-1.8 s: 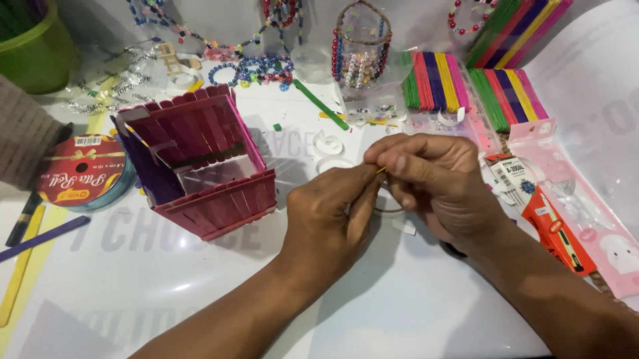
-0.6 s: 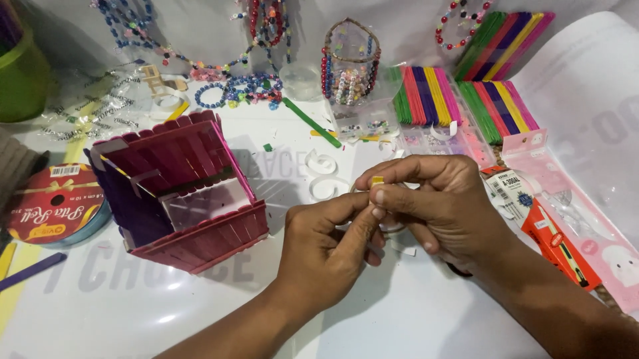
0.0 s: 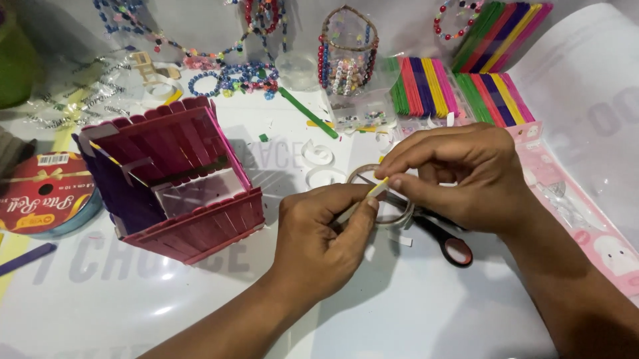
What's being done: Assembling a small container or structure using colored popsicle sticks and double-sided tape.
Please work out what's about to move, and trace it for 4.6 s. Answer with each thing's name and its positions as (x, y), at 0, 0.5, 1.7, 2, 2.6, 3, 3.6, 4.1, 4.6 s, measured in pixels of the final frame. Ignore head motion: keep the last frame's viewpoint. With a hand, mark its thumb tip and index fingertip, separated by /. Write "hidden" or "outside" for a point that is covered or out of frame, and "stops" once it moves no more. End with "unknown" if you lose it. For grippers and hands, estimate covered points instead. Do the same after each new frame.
yellow popsicle stick with white tape: (373, 192) (378, 190) (381, 189) (378, 188) (387, 196) (383, 192) (382, 194) (385, 201) (381, 192)
left hand: (370, 199)/(383, 202) (375, 197)/(382, 205) (375, 196)/(375, 218) (373, 192)/(381, 211) (379, 200)/(389, 212) (385, 204)/(404, 185) (385, 206)/(394, 186) (387, 205)/(400, 190) (383, 196)/(398, 179)
right hand: (387, 180)/(388, 174) (383, 179)/(390, 175) (385, 176)/(381, 183) (392, 177)/(384, 180) (393, 183)/(389, 192) (387, 178)/(390, 172) (387, 176)/(397, 175) (396, 184)/(407, 181) (388, 182)/(405, 179)

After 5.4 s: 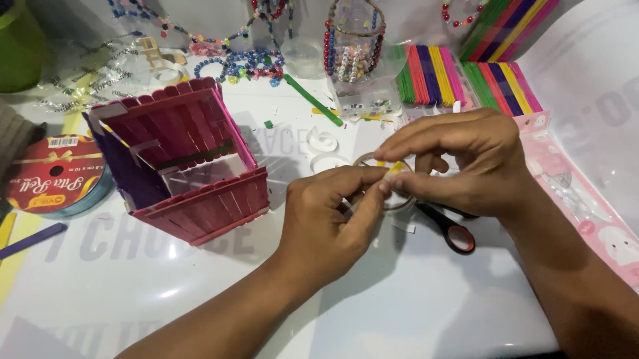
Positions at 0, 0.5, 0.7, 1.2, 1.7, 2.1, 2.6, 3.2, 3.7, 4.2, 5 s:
yellow popsicle stick with white tape: (390, 174) (395, 181) (403, 187) (389, 172) (389, 169) (389, 163) (389, 172) (388, 171) (386, 171) (384, 173) (388, 181)
left hand: (384, 185)/(393, 177) (388, 194)/(396, 185) (389, 198)/(405, 195) (380, 182)/(391, 172) (380, 182)/(390, 169) (378, 183)/(392, 168) (383, 186)/(394, 172) (380, 186)/(388, 169) (381, 186)/(395, 171) (377, 183)/(391, 172) (379, 194)/(386, 192)
right hand: (390, 181)/(391, 157) (395, 177)/(400, 171) (404, 166)/(405, 173) (409, 153)/(393, 157) (389, 170)/(392, 166) (386, 170)/(395, 162) (386, 182)/(390, 164) (397, 156)/(395, 159) (396, 152)/(395, 158) (397, 175)/(390, 160) (406, 167)/(397, 174)

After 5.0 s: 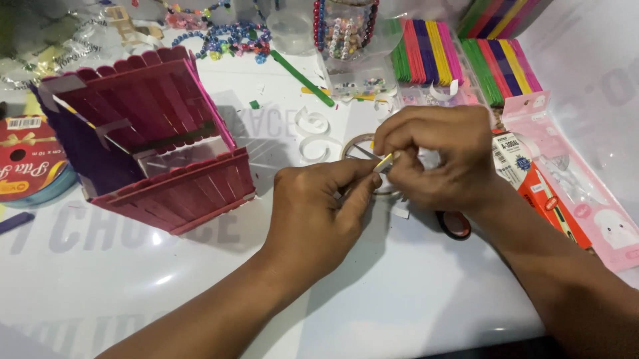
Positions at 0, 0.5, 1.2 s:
yellow popsicle stick with white tape: (381, 165) (378, 162) (377, 149)
left hand: (372, 178)/(380, 176) (373, 172)/(384, 173) (369, 163)/(355, 149)
right hand: (401, 150)/(392, 157) (384, 143)/(391, 154) (377, 167)/(370, 143)

